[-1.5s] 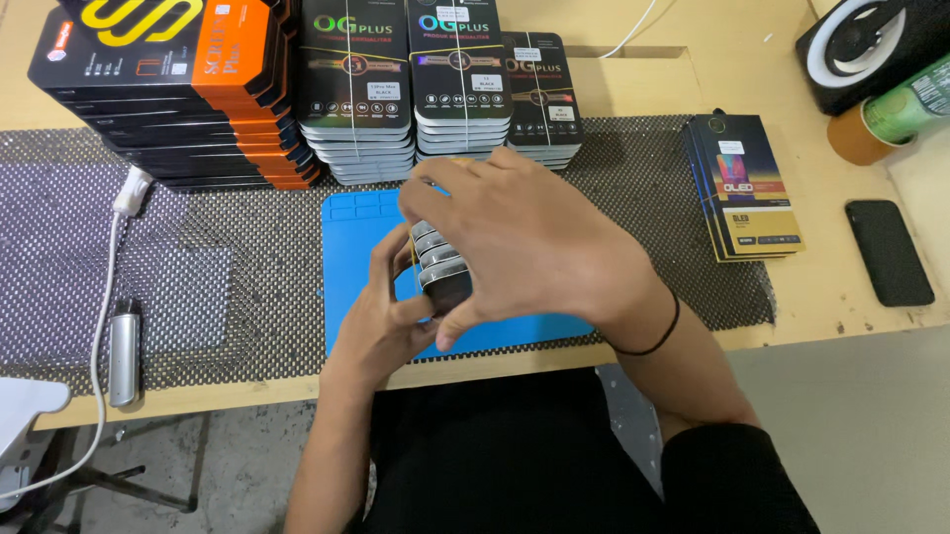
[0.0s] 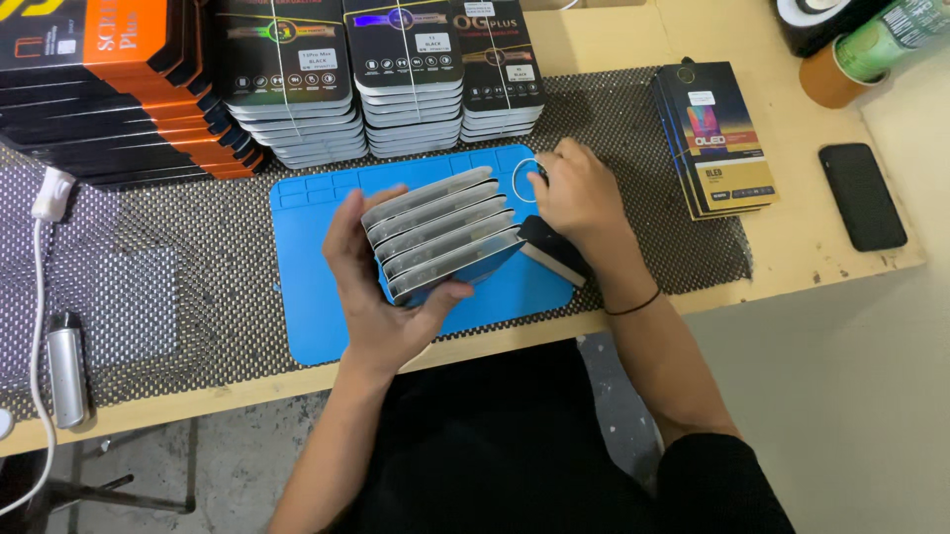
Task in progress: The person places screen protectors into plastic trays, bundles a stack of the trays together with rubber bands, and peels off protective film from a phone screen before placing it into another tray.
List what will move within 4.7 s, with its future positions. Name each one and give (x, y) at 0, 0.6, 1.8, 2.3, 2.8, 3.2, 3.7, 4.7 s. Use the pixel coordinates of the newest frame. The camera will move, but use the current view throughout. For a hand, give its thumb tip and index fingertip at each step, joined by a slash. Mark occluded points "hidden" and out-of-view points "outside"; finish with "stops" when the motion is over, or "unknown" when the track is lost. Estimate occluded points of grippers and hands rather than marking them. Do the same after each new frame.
stack of OG Plus screen protector packs: (442, 237) (442, 235) (463, 223) (465, 229) (415, 252) (346, 292) (337, 287) (329, 275)
white rubber band: (530, 179) (528, 184) (541, 202) (477, 251) (447, 244) (336, 278) (233, 303) (217, 311)
left hand: (471, 291)/(342, 197) (457, 277)/(361, 196) (483, 260)/(502, 199) (475, 267)/(462, 220) (422, 302)/(363, 274) (335, 344)/(247, 333) (314, 332)/(222, 327) (301, 314)/(203, 307)
right hand: (533, 177)/(541, 160) (541, 172)/(545, 173) (511, 285)/(522, 167) (476, 311)/(450, 179) (467, 318)/(457, 156) (407, 345)/(373, 187) (424, 328)/(433, 219) (457, 338)/(449, 254)

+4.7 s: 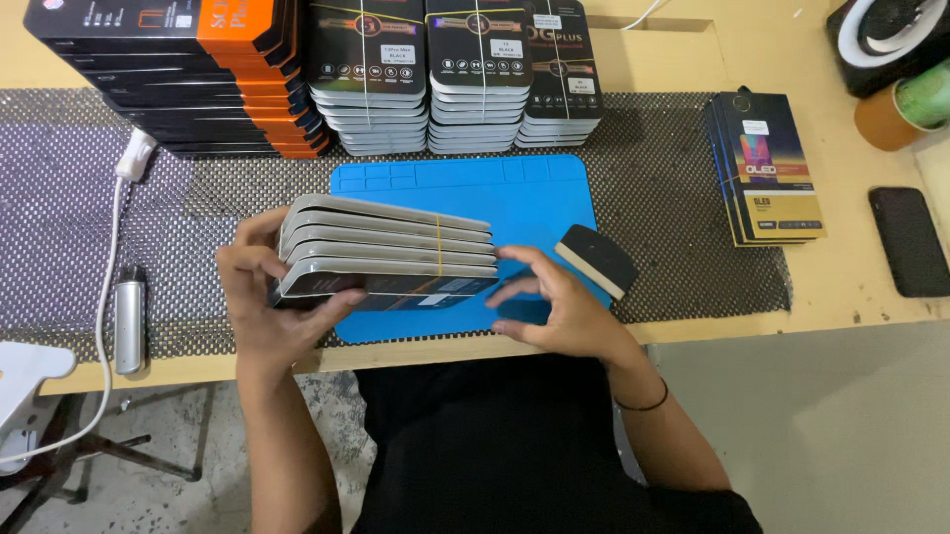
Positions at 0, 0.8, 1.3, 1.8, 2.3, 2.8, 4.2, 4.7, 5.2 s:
stack of OG Plus screen protector packs: (389, 257) (471, 226) (511, 223) (513, 224) (491, 210) (566, 207) (814, 142) (816, 159) (816, 159)
white rubber band: (297, 274) (464, 230) (519, 227) (520, 228) (497, 215) (574, 209) (829, 139) (830, 153) (830, 153)
yellow rubber band: (439, 249) hidden hidden hidden (498, 277) (579, 236) (821, 150) (819, 161) (819, 161)
left hand: (359, 290)/(274, 273) (498, 268)/(457, 186) (510, 308)/(436, 183) (515, 294)/(464, 217) (515, 290)/(462, 221) (563, 277)/(530, 212) (852, 179)/(779, 193) (581, 285)/(575, 253) (503, 306)/(499, 297)
right hand: (496, 334)/(497, 251) (490, 283)/(494, 176) (518, 282)/(506, 213) (517, 279)/(524, 226) (521, 273)/(532, 183) (592, 263)/(592, 198) (828, 157)/(830, 166) (666, 210)/(676, 183) (495, 311)/(494, 296)

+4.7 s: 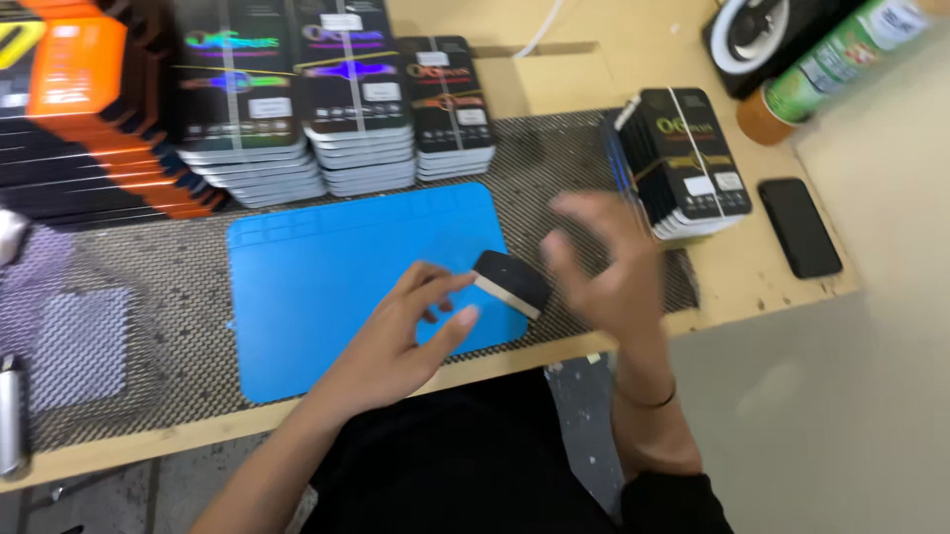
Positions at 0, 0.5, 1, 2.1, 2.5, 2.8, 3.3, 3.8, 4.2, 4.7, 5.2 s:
left hand: (472, 316)/(475, 280) (411, 342)/(407, 333) (410, 349)/(410, 346) (417, 346)/(420, 345) stops
right hand: (552, 228)/(559, 200) (411, 345)/(408, 330) (415, 350)/(411, 337) (486, 192)/(496, 116) (487, 197)/(500, 114) (488, 199)/(500, 119) (486, 197)/(494, 130) stops

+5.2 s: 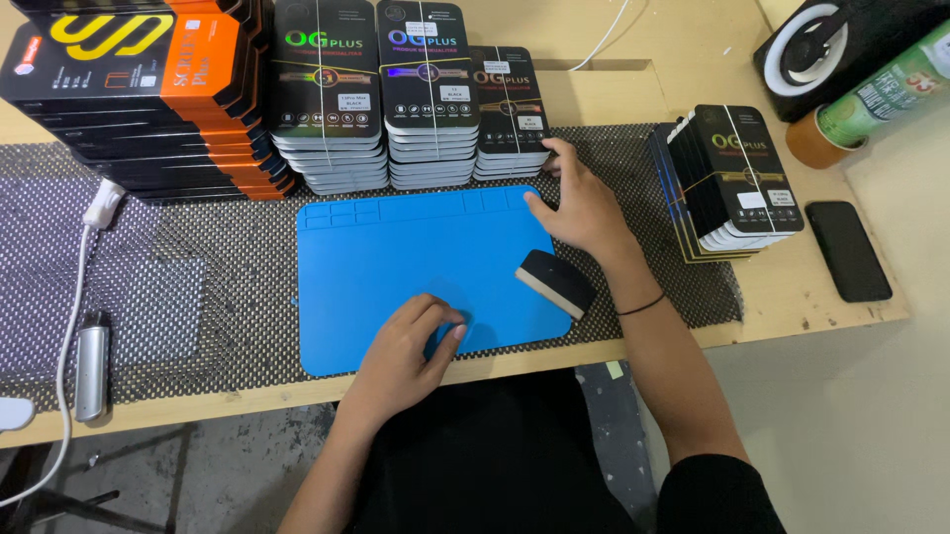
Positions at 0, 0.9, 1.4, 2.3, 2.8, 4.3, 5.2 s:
stack of OG Plus screen protector packs: (509, 105) (509, 105) (509, 105) (521, 110) (519, 117) (445, 260) (449, 264)
yellow rubber band: (509, 105) (509, 105) (509, 105) (522, 107) (521, 114) (447, 269) (451, 275)
white rubber band: (509, 99) (509, 99) (509, 99) (522, 103) (521, 109) (451, 261) (454, 264)
black squeegee with felt edge: (557, 283) (557, 283) (557, 283) (557, 283) (557, 283) (540, 276) (612, 274)
left hand: (462, 329)/(465, 326) (463, 330)/(466, 327) (463, 328)/(466, 325) (463, 329)/(468, 324) (461, 332)/(466, 326) (434, 291)/(387, 251) (428, 302)/(389, 253)
right hand: (532, 202)/(546, 144) (533, 201)/(547, 147) (529, 194)/(548, 130) (543, 172)/(552, 119) (562, 137)/(576, 124) (519, 286)/(534, 245) (536, 282)/(549, 241)

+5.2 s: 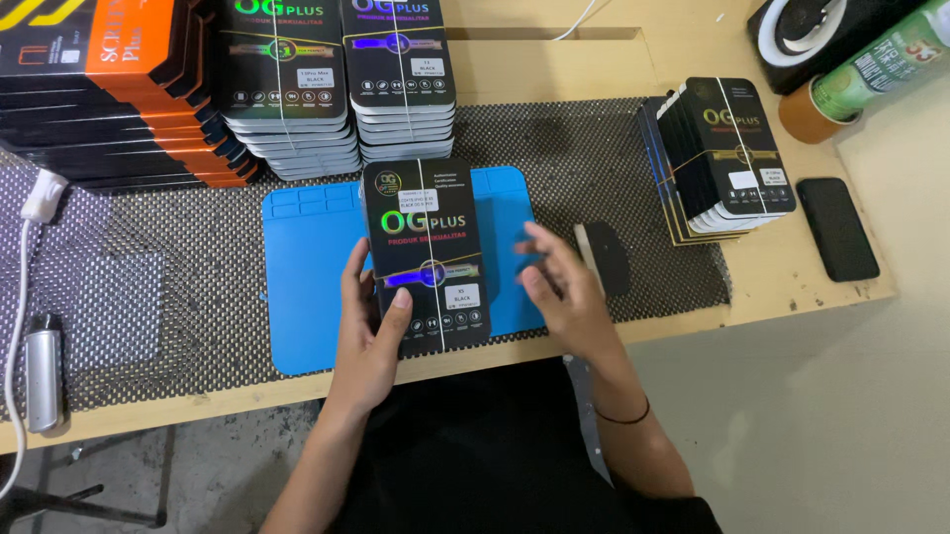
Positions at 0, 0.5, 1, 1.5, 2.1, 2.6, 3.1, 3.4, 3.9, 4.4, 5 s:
stack of OG Plus screen protector packs: (426, 255) (453, 263) (458, 251) (455, 264) (464, 266) (451, 312) (496, 328) (503, 297) (484, 286) (470, 242) (481, 230)
yellow rubber band: (429, 267) (455, 276) (450, 277) (450, 277) (458, 283) (431, 302) (342, 257) (310, 266) (264, 278) (226, 288) (226, 288)
white rubber band: (432, 255) (459, 263) (460, 243) (459, 264) (475, 266) (462, 307) (518, 322) (519, 293) (492, 282) (470, 242) (477, 237)
left hand: (405, 297)/(362, 244) (430, 317)/(386, 248) (450, 303)/(440, 305) (384, 285)/(398, 259) (401, 299)/(408, 311) (353, 251)/(325, 298) (342, 234)/(352, 274) (328, 228)/(318, 258) (194, 260)/(181, 285) (461, 335)/(430, 314) (414, 325)/(423, 330)
right hand: (520, 272)/(533, 227) (482, 300)/(473, 250) (474, 295)/(481, 253) (484, 297)/(477, 254) (503, 292)/(478, 267) (495, 317)/(462, 299) (544, 334)/(523, 291) (547, 312)/(532, 280) (530, 302)/(503, 276) (486, 289)/(506, 230) (483, 280)/(530, 224)

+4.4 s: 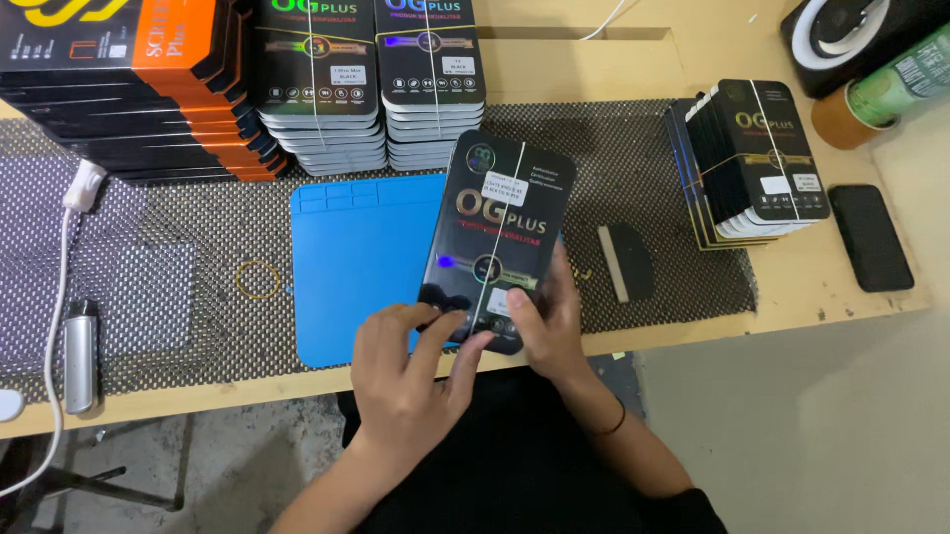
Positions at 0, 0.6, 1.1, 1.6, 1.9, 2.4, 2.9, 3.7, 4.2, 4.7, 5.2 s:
stack of OG Plus screen protector packs: (496, 242) (507, 230) (486, 252) (527, 231) (535, 228) (497, 253) (447, 247) (437, 264) (436, 251) stops
white rubber band: (497, 242) (505, 237) (405, 254) (298, 259) (248, 289) (246, 277) (246, 277) (246, 277) hidden hidden hidden
single OG Plus screen protector pack: hidden hidden hidden hidden hidden hidden (446, 245) (433, 239) (253, 259) (235, 282) (229, 286)
left hand: (487, 335)/(456, 313) (438, 323)/(447, 328) (368, 273)/(391, 298) (327, 272)/(347, 283) (224, 268)/(230, 271) (245, 258)/(240, 236) (428, 275)/(391, 229) (419, 271)/(368, 232) (235, 293)/(216, 259) (206, 309)/(183, 295) (409, 271)/(381, 251)
right hand: (510, 289)/(531, 230) (507, 280)/(555, 225) (512, 284)/(493, 250) (563, 263)/(521, 261) (570, 274)/(549, 252) (518, 284)/(513, 245) (471, 269)/(464, 230) (462, 265)/(476, 253) (484, 278)/(479, 238) stops

